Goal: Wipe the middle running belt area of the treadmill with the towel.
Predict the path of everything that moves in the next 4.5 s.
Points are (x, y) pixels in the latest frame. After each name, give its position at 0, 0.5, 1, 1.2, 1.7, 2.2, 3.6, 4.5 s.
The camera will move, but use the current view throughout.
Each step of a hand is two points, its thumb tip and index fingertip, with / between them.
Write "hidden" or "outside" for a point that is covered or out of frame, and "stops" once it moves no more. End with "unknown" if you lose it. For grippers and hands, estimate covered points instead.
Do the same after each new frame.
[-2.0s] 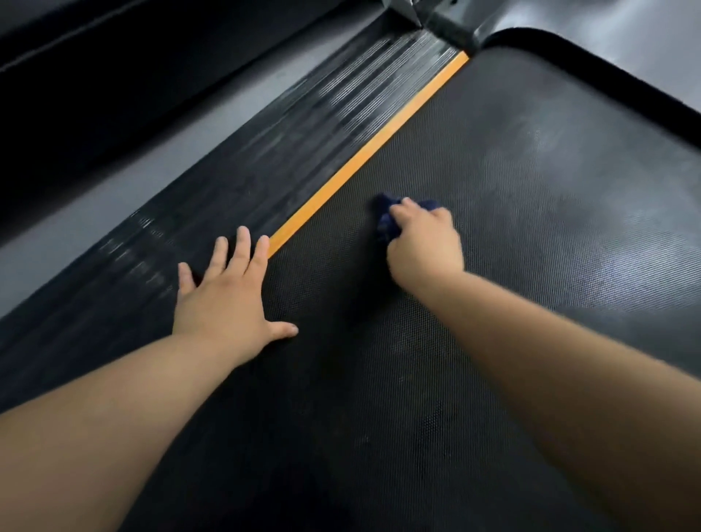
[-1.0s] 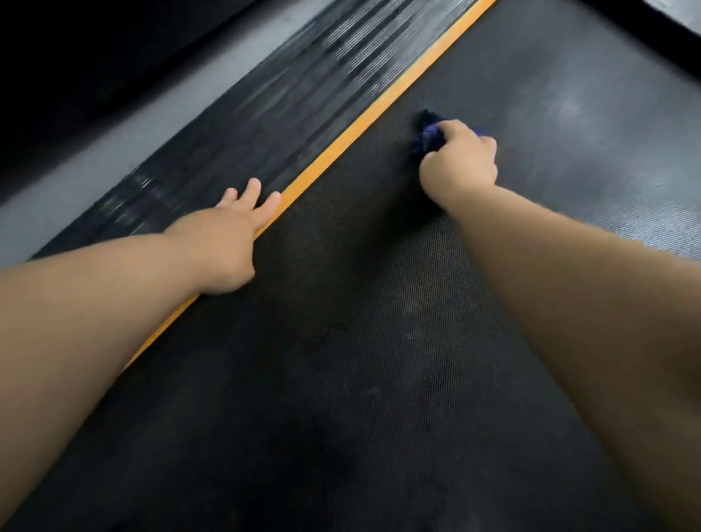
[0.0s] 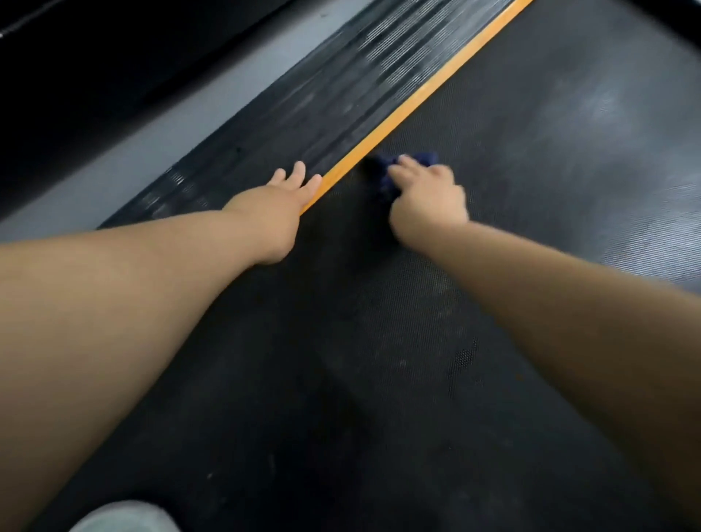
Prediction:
dark blue towel: (405, 173) (393, 183) (385, 187) (298, 269) (322, 276) (373, 291) (360, 260) (423, 232)
left hand: (263, 222)/(319, 162) (230, 266)/(266, 201) (232, 268)/(268, 201) (242, 266)/(268, 203) (268, 268)/(274, 205) (373, 356)/(374, 279) (384, 305)/(392, 279) (431, 257)/(432, 243)
right hand: (403, 198)/(391, 174) (389, 212)/(383, 179) (383, 213)/(374, 184) (307, 290)/(275, 262) (330, 295)/(301, 260) (438, 298)/(431, 258) (476, 326)/(483, 275) (513, 353)/(519, 309)

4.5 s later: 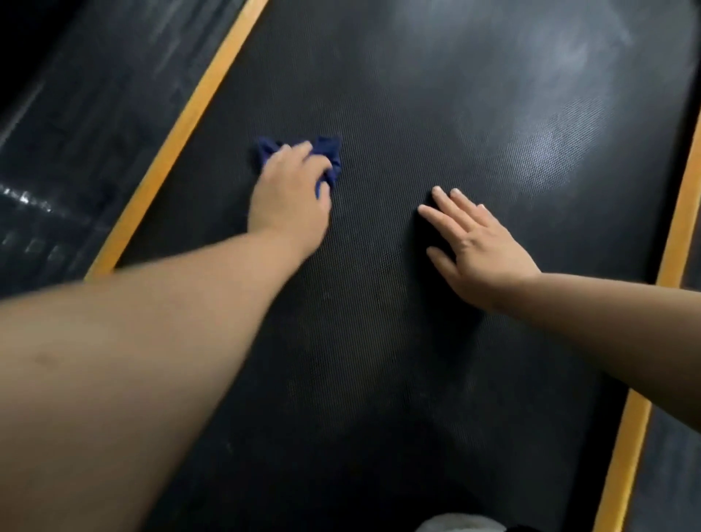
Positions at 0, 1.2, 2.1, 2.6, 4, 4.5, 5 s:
dark blue towel: (305, 160) (392, 244) (317, 225) (384, 240) (430, 318) (440, 322) (420, 317)
left hand: (319, 182)/(319, 170) (291, 297)/(308, 187) (290, 293)/(299, 183) (286, 293)/(301, 186) (313, 363)/(367, 267) (323, 351)/(376, 252) (326, 343)/(371, 245)
right hand: (430, 249)/(422, 205) (384, 268)/(391, 238) (314, 250)/(304, 225) (387, 270)/(380, 246) (425, 347)/(430, 303) (430, 351)/(445, 306) (403, 345)/(410, 312)

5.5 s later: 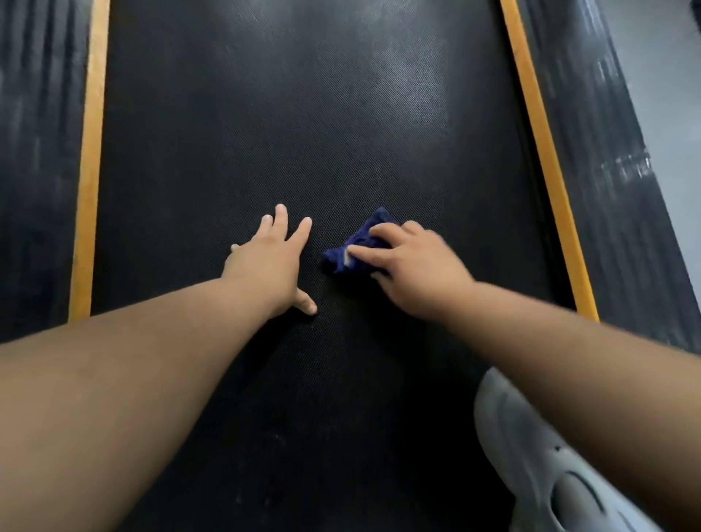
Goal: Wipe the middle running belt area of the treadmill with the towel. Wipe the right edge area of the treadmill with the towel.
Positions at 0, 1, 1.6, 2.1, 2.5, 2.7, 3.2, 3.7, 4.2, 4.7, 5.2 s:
dark blue towel: (364, 246) (360, 175) (367, 270) (442, 260) (447, 240) (425, 274) (439, 288) (474, 246) (464, 210) (517, 198) (524, 206)
left hand: (315, 312)/(306, 213) (316, 312)/(296, 209) (315, 310)/(297, 207) (325, 313)/(323, 225) (336, 340)/(346, 241) (336, 337)/(344, 240) (340, 338)/(347, 239) (519, 284)/(503, 246) (496, 222)/(486, 202) (518, 211)/(507, 163) (517, 215)/(524, 175)
right hand: (368, 267)/(347, 239) (367, 191)/(352, 175) (366, 313)/(344, 266) (445, 290)/(422, 263) (441, 266)/(425, 242) (445, 300)/(418, 286) (465, 324)/(436, 300) (567, 298)/(580, 247) (576, 290)/(587, 244) (578, 302)/(584, 245) (617, 280)/(613, 243)

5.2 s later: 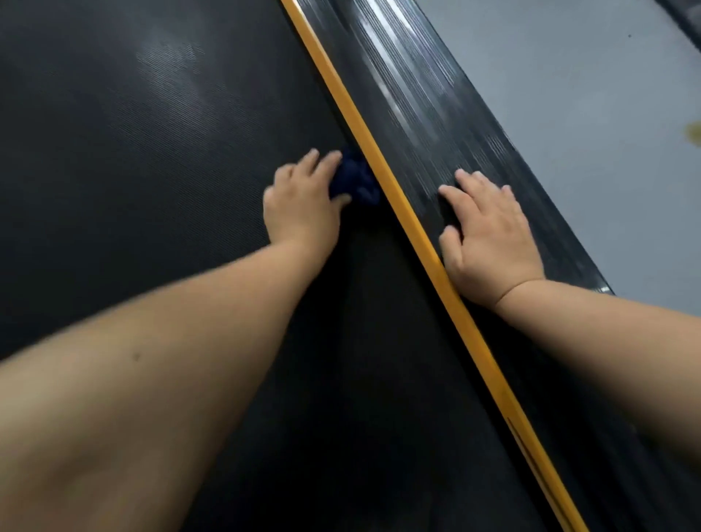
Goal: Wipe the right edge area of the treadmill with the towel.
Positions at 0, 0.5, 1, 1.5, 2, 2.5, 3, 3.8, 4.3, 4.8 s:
dark blue towel: (348, 180) (349, 203) (377, 215) (379, 240) (407, 315) (392, 320) (342, 340) (338, 323) (337, 318) (327, 298)
left hand: (344, 193)/(333, 150) (351, 219)/(352, 196) (368, 243)/(381, 226) (370, 254)/(377, 245) (404, 330)/(409, 279) (292, 383)/(275, 281) (288, 389)/(271, 282) (268, 386)/(230, 296) (226, 417)/(177, 310) (196, 478)/(142, 381)
right hand: (449, 226)/(445, 185) (448, 226)/(442, 186) (446, 226)/(443, 186) (444, 226)/(442, 185) (447, 228)/(441, 186) (385, 374)/(367, 337) (346, 380)/(313, 346) (348, 350)/(332, 309) (342, 341)/(334, 299) (330, 313)/(328, 280)

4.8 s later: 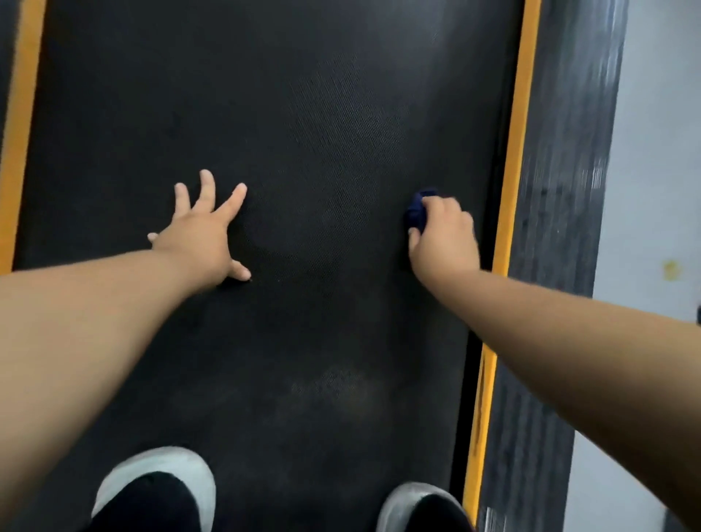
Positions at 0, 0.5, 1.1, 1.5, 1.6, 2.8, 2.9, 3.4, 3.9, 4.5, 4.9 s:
dark blue towel: (421, 212) (356, 221) (298, 271) (298, 229) (263, 275) (245, 205) (276, 149) (226, 188) (206, 182) (184, 166) (156, 231)
left hand: (252, 277)/(241, 180) (250, 274)/(237, 178) (231, 290)/(202, 198) (220, 299)/(151, 215) (212, 307)/(153, 221) (208, 313)/(155, 225) (208, 313)/(154, 224) (195, 319)/(149, 231) (162, 319)/(87, 244) stops
right hand: (418, 224)/(429, 199) (361, 241)/(353, 221) (316, 291)/(297, 271) (295, 248)/(297, 223) (274, 294)/(264, 270) (255, 215)/(241, 193) (273, 156)/(269, 132) (229, 192)/(219, 168) (206, 185)/(196, 160) (186, 172)/(174, 148) (171, 237)/(154, 221)

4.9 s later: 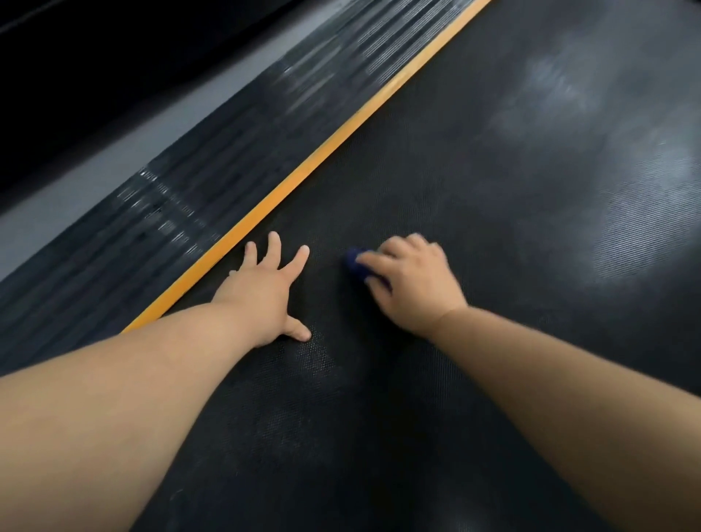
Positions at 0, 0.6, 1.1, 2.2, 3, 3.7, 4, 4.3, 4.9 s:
dark blue towel: (361, 263) (380, 236) (384, 209) (344, 191) (362, 158) (291, 208) (294, 212) (250, 261) (184, 316)
left hand: (308, 335)/(307, 240) (309, 336)/(307, 242) (289, 297)/(240, 199) (254, 330)/(217, 216) (235, 319)/(221, 211) (230, 318)/(220, 213) (233, 317)/(220, 213) (214, 329)/(191, 236) (181, 360)/(167, 259)
right hand: (370, 275)/(364, 254) (385, 244)/(383, 225) (390, 214)/(387, 192) (342, 200)/(347, 183) (356, 165)/(375, 149) (287, 210)/(297, 197) (293, 215)/(299, 194) (253, 271)/(254, 248) (191, 324)/(181, 304)

